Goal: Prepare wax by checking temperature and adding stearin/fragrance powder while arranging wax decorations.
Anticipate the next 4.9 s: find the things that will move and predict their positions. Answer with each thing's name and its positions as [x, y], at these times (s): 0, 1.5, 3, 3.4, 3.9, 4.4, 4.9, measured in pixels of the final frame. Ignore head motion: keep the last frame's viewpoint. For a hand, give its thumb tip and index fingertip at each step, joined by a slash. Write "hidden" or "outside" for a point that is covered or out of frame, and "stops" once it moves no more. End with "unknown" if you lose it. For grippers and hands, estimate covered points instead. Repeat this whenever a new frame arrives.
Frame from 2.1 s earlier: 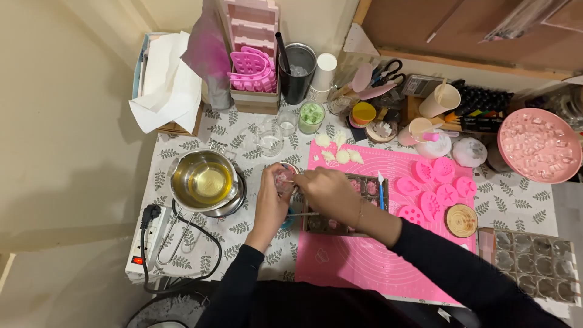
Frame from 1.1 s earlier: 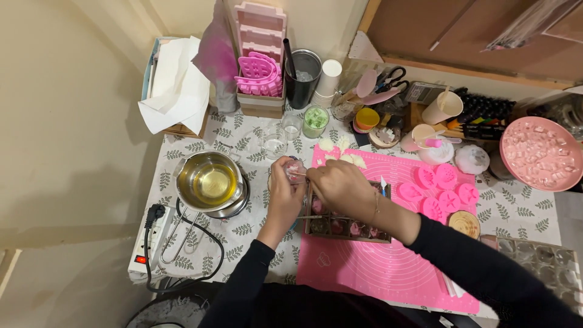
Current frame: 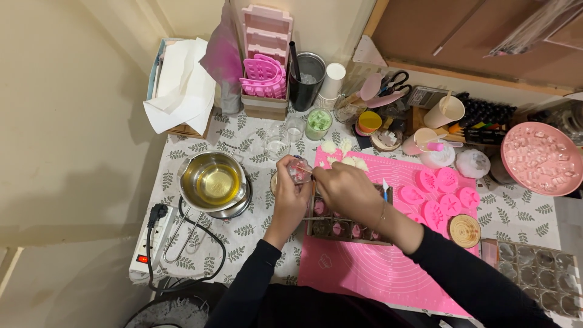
wooden craft stick: [304, 169] hidden [305, 176] [307, 177] [309, 177] [311, 177] [301, 184]
right hand: [319, 181]/[321, 177] [319, 192]/[313, 179] [312, 191]/[318, 186] [313, 193]/[319, 191] [326, 184]/[320, 175] [325, 185]/[330, 182] [313, 191]/[313, 190]

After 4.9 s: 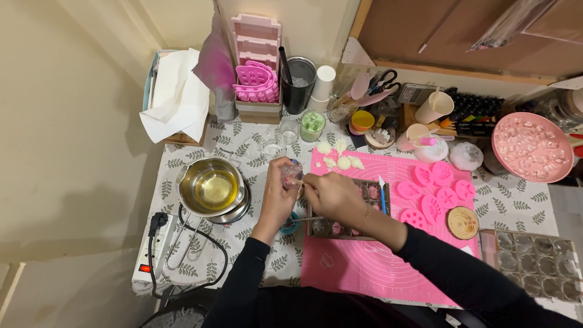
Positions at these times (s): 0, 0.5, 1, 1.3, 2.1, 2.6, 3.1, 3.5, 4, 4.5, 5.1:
small clear glass: [291, 176] [281, 176] [278, 183] [276, 190] [284, 201] [263, 222] [269, 230] [268, 230] [267, 230] [266, 230] [336, 185]
wooden craft stick: [296, 181] [285, 184] [296, 181] [295, 183] [300, 189] [297, 187] [297, 190] [297, 191] [312, 196] [367, 206] [393, 215]
left hand: [297, 182]/[290, 162] [285, 188]/[279, 163] [280, 192]/[269, 174] [278, 196]/[269, 183] [296, 207]/[283, 188] [277, 226]/[258, 212] [277, 241]/[257, 211] [294, 194]/[274, 162] [295, 193]/[278, 164] [271, 241]/[257, 221] [346, 193]/[335, 176]
right hand: [308, 188]/[308, 187] [295, 191]/[292, 198] [305, 188]/[301, 194] [302, 189]/[304, 188] [310, 195]/[310, 191] [310, 195]/[309, 191] [309, 199]/[309, 195] [309, 200]/[309, 196] [324, 204]/[324, 206] [375, 219]/[370, 218] [401, 228]/[392, 225]

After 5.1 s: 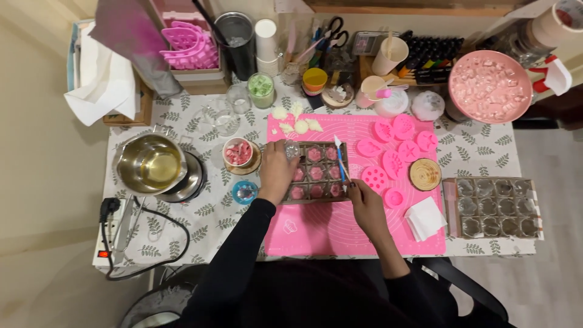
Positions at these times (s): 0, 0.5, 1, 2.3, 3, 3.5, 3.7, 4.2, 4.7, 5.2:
wooden craft stick: [346, 173] [365, 175] [343, 170] [294, 210] [264, 215] [299, 189] [329, 180] [342, 169] [315, 135] [306, 123]
metal spoon: [251, 191] [251, 191] [251, 191] [251, 191] [257, 197] [276, 187] [302, 174] [321, 163] [305, 149] [297, 141]
left hand: [298, 158]/[284, 141] [291, 161]/[276, 144] [273, 176]/[270, 169] [249, 194]/[234, 181] [233, 197]/[234, 188] [237, 194]/[239, 189] [235, 195]/[237, 189] [240, 201]/[228, 192] [240, 205]/[227, 198] [237, 211]/[223, 201]
right hand: [353, 185]/[347, 183] [371, 178]/[364, 176] [354, 180]/[347, 181] [297, 214]/[296, 208] [269, 212]/[277, 206] [296, 199]/[297, 193] [324, 189]/[322, 188] [339, 176]/[338, 183] [312, 144]/[318, 152] [307, 137]/[320, 144]

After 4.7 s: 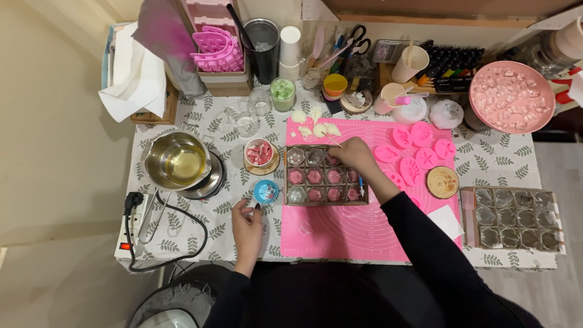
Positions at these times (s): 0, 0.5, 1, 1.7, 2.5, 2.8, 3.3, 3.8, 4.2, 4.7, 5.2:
wooden craft stick: [335, 143] [325, 132] hidden hidden [323, 188] [291, 192] [270, 202] [273, 212] stops
metal spoon: [326, 157] [319, 149] [314, 144] [307, 142] stops
folded white tissue: [445, 221] [445, 221] [445, 221] [445, 221] [445, 221] [445, 221] [445, 221] [445, 221] [441, 227] [378, 205] [389, 214]
left hand: [259, 209]/[246, 201] [256, 214]/[242, 204] [257, 216]/[243, 205] [260, 209]/[253, 198] [271, 211]/[275, 202] [244, 216]/[253, 215] [245, 223]/[246, 212] [245, 219]/[249, 215] [272, 210]/[277, 200] [364, 213]/[371, 213] [381, 215]/[377, 220]
right hand: [332, 152]/[337, 160] [327, 145]/[340, 152] [318, 137]/[332, 139] [307, 134]/[328, 140] [334, 201]/[333, 196] [301, 206]/[302, 201] [276, 216]/[275, 215] [298, 223]/[291, 223] [429, 242]/[449, 232] [389, 246]/[390, 228] [404, 211]/[394, 206]

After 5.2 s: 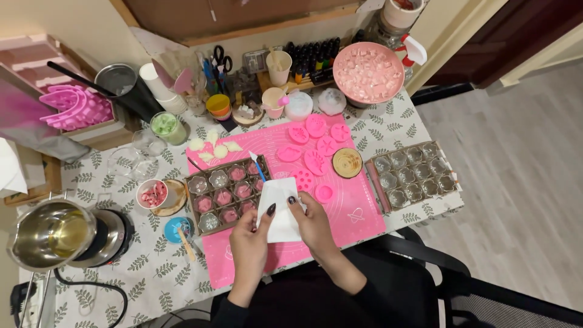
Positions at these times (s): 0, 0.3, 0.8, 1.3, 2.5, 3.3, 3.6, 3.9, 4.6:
folded white tissue: [281, 210] [287, 210] [274, 211] [259, 216] [264, 234] stops
left hand: [269, 214]/[269, 219] [269, 208]/[266, 218] [254, 201]/[257, 201] [247, 208]/[241, 199] [61, 327]/outside [61, 322]/outside [30, 326]/outside [39, 303]/outside [192, 173]/[177, 152]
right hand: [290, 202]/[283, 200] [298, 196]/[293, 189] [282, 209]/[273, 209] [271, 212]/[268, 206] [171, 286]/[169, 281] [131, 268]/[129, 275] [141, 268]/[142, 269] [142, 281]/[144, 278] outside

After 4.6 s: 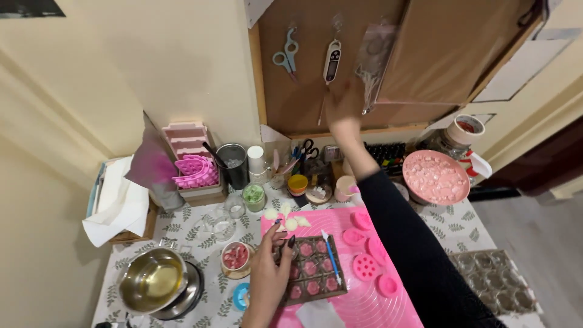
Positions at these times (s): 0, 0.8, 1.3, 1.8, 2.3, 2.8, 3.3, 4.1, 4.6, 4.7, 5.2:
folded white tissue: [319, 315] [319, 315] [319, 315] [319, 315] [303, 302] [256, 261] [252, 278] [277, 287] [295, 314] [310, 308] [331, 310]
white digital probe thermometer: [332, 62] [361, 52] [275, 174] [238, 237] [263, 266] [263, 267] [253, 281] [252, 322] outside outside [284, 290]
left hand: [287, 247]/[277, 226] [282, 224]/[271, 207] [252, 259]/[261, 256] [193, 309]/[208, 319] [197, 327]/outside outside outside outside outside outside outside
right hand: [329, 91]/[342, 78] [366, 40]/[351, 53] [285, 170]/[269, 175] [347, 314]/[358, 305] [314, 305]/[311, 303] [259, 290]/[267, 259] [263, 273]/[261, 284] [294, 297]/[286, 297] [301, 321]/[296, 321] [315, 319]/[313, 315] [348, 317]/[341, 321]

